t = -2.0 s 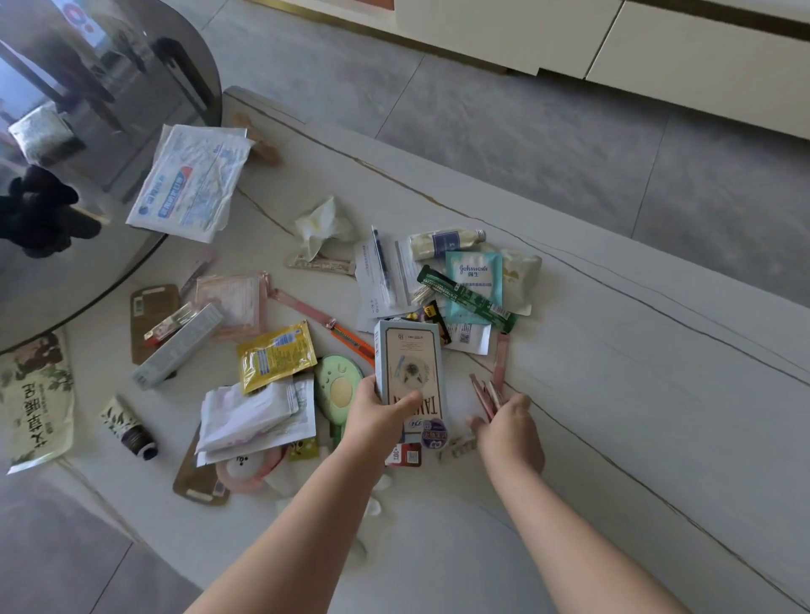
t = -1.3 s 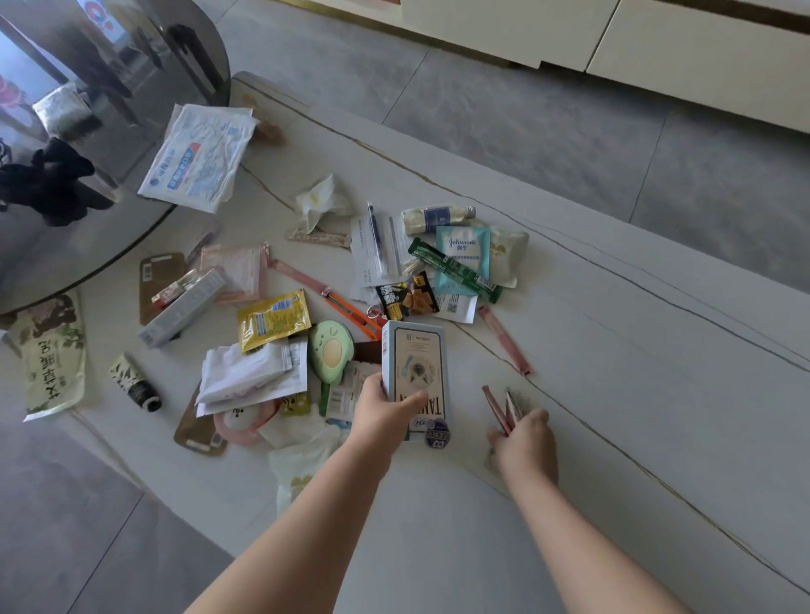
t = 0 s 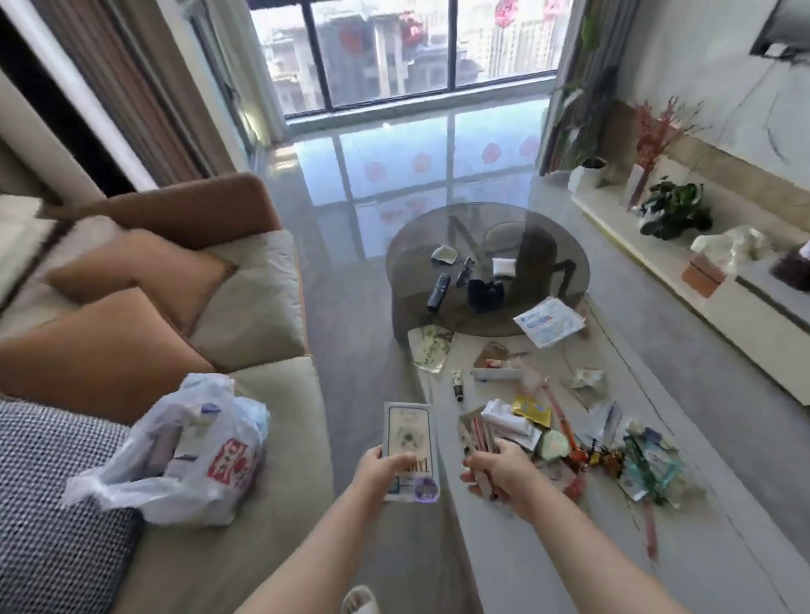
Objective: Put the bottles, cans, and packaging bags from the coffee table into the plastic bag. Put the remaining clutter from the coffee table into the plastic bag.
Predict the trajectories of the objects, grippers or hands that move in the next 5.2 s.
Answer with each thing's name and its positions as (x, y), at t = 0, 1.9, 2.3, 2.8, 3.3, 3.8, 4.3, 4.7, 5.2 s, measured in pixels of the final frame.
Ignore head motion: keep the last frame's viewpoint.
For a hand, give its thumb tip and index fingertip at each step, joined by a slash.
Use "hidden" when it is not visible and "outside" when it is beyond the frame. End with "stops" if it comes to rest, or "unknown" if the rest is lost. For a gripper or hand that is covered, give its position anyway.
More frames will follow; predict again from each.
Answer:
light blue Tampax box: (409, 447) (132, 464) (143, 486) stops
bunch of pink and white slim sticks: (481, 456) (177, 446) (177, 446) (177, 446) hidden hidden hidden hidden hidden
red, white and green flat pack: (555, 475) (555, 475) (555, 475) (555, 475) (555, 475) (555, 475) (555, 475) (548, 474) (569, 488)
left hand: (413, 465)/(412, 457) (130, 459)/(128, 467) (156, 419)/(165, 417) (258, 406)/(262, 409) (425, 428)/(424, 433) (497, 455)/(493, 461) (500, 465)/(492, 459) (500, 481)/(485, 471) (514, 463)/(509, 462)
right hand: (466, 464)/(469, 453) (171, 403)/(174, 405) (186, 399)/(192, 395) (276, 411)/(283, 413) (466, 444)/(464, 450) (554, 472)/(552, 472) (551, 475)/(561, 470) (551, 475)/(575, 464) (571, 488)/(574, 490)

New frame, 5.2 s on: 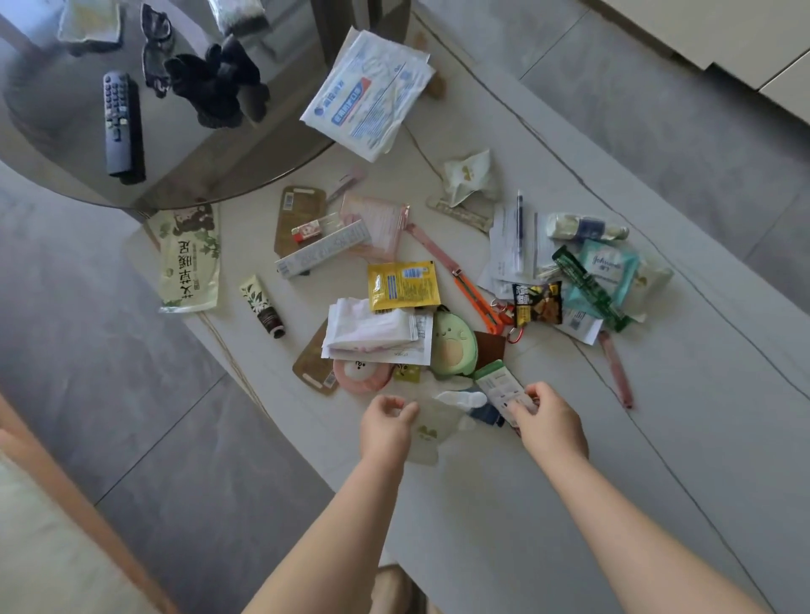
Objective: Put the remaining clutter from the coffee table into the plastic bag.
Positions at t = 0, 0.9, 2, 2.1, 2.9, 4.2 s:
white spouted pouch: (430, 422) (348, 489) hidden hidden outside outside
red, white and green flat pack: (509, 394) (439, 439) hidden hidden outside outside
left hand: (414, 402)/(406, 407) (329, 479)/(331, 479) unknown
right hand: (514, 398)/(518, 393) (451, 447)/(442, 423) unknown

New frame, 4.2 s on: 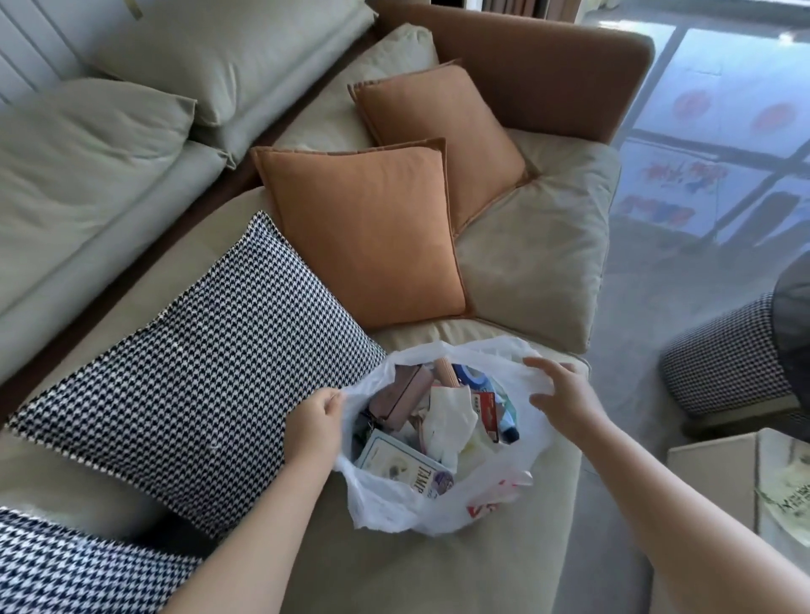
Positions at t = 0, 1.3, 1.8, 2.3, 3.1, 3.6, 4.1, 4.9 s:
white plastic bag with red logo: (437, 437) (437, 410) stops
left hand: (336, 391)/(341, 408) outside outside outside outside outside outside outside
right hand: (537, 396)/(522, 359) outside outside outside outside outside outside outside

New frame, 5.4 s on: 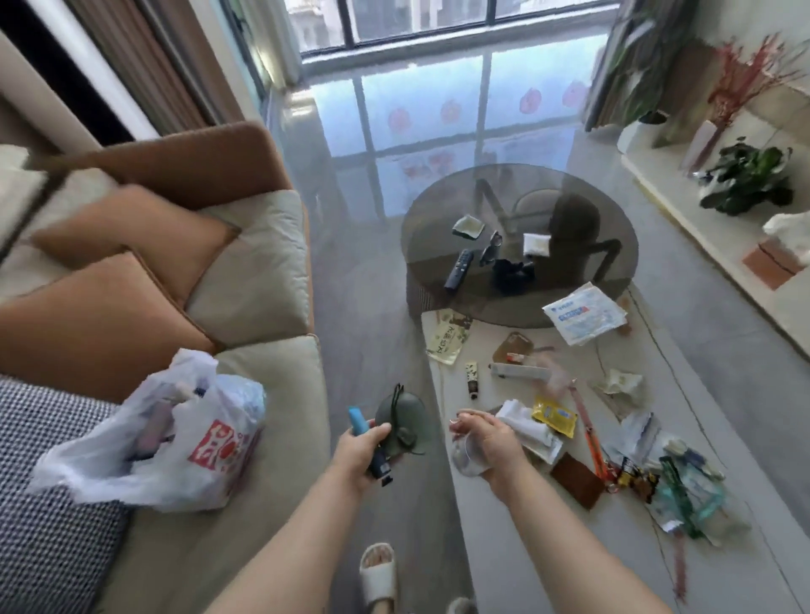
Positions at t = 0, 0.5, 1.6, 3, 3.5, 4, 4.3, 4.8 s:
blue tube with dark cap: (370, 443) (130, 485) (126, 435) hidden hidden hidden hidden hidden
small clear round container: (468, 453) (242, 438) hidden hidden hidden hidden hidden hidden
green avocado-shaped case: (402, 423) (167, 446) (144, 443) hidden hidden hidden hidden hidden
slim pink stick packet: (680, 567) (680, 567) (680, 567) (680, 567) (680, 567) (680, 567) (672, 550) (695, 526)
left hand: (389, 432)/(386, 424) (150, 464)/(152, 459) (126, 434)/(127, 440) (575, 495)/(563, 504) (652, 498)/(637, 505) (653, 492)/(650, 472) (644, 484)/(648, 459) (640, 480)/(628, 465)
right hand: (459, 421)/(456, 418) (230, 403)/(225, 409) (156, 392)/(168, 387) (633, 521)/(622, 513) (713, 571)/(705, 568) (668, 546)/(681, 549) (675, 555)/(687, 559) (698, 526)/(701, 525)

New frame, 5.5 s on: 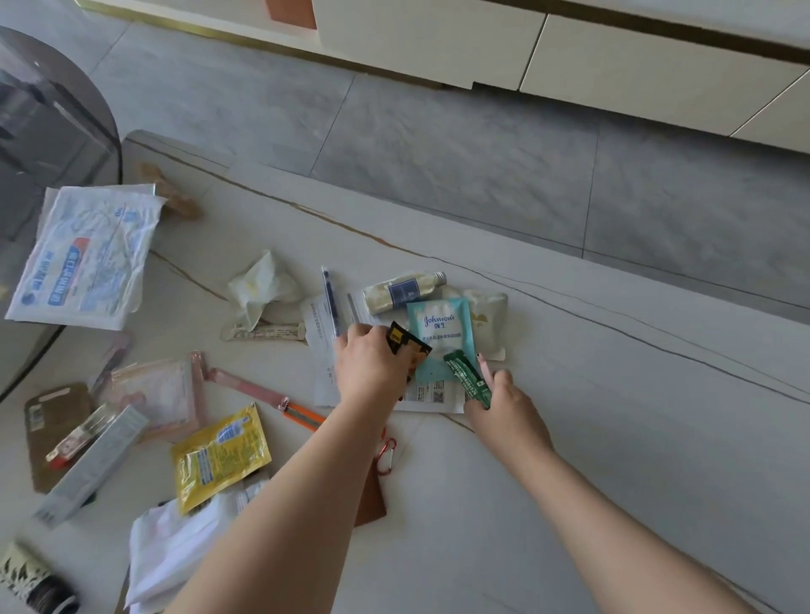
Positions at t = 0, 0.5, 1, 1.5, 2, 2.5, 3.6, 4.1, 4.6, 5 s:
black and orange snack packet: (406, 348) (391, 420) outside hidden hidden hidden hidden hidden hidden hidden
long green stick sachet: (475, 386) (464, 431) outside hidden hidden hidden hidden hidden hidden hidden
slim pink stick packet: (486, 373) (475, 401) (408, 538) hidden hidden hidden hidden hidden hidden hidden
small beige stick sachet: (380, 361) (378, 362) outside hidden hidden hidden hidden hidden hidden hidden
left hand: (407, 338)/(387, 328) (399, 393)/(376, 399) outside unknown
right hand: (472, 394)/(488, 394) (457, 437)/(457, 416) outside unknown

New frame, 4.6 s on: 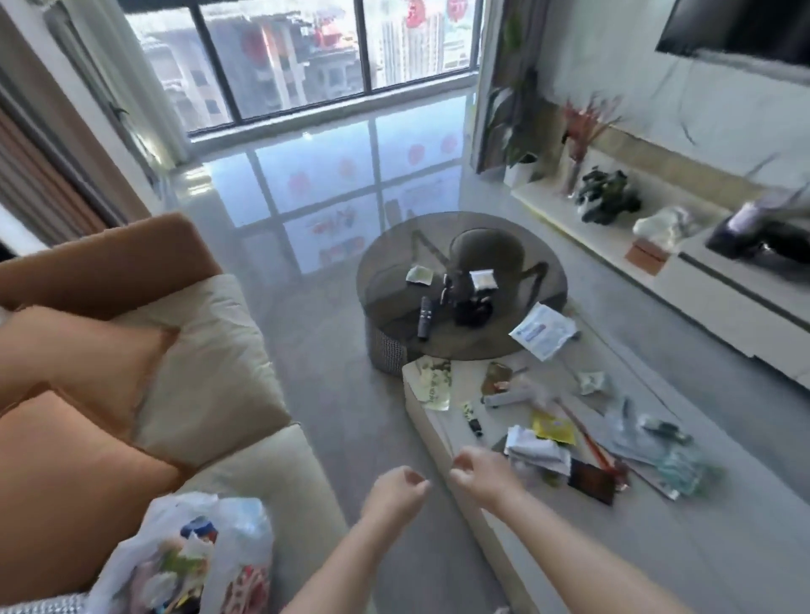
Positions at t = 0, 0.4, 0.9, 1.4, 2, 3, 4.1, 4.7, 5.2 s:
white soft packets: (538, 449) (538, 449) (538, 449) (538, 449) (548, 453) (548, 458) (537, 442) (516, 445) (368, 505)
yellow sachet: (553, 428) (553, 428) (553, 428) (550, 430) (546, 436) (592, 473) (585, 461) (568, 444) (422, 462)
left hand: (427, 480)/(425, 481) (547, 472)/(540, 476) (554, 439)/(548, 442) (539, 439)/(536, 429) (542, 450)/(531, 419) (544, 449)/(535, 438) (536, 435)/(531, 434) (511, 443)/(510, 441) (365, 514)/(357, 499)
right hand: (449, 470)/(451, 466) (589, 474)/(584, 475) (593, 433)/(589, 432) (558, 429)/(556, 417) (558, 429)/(556, 431) (594, 463)/(599, 464) (589, 450)/(597, 447) (576, 438)/(570, 423) (427, 468)/(419, 448)

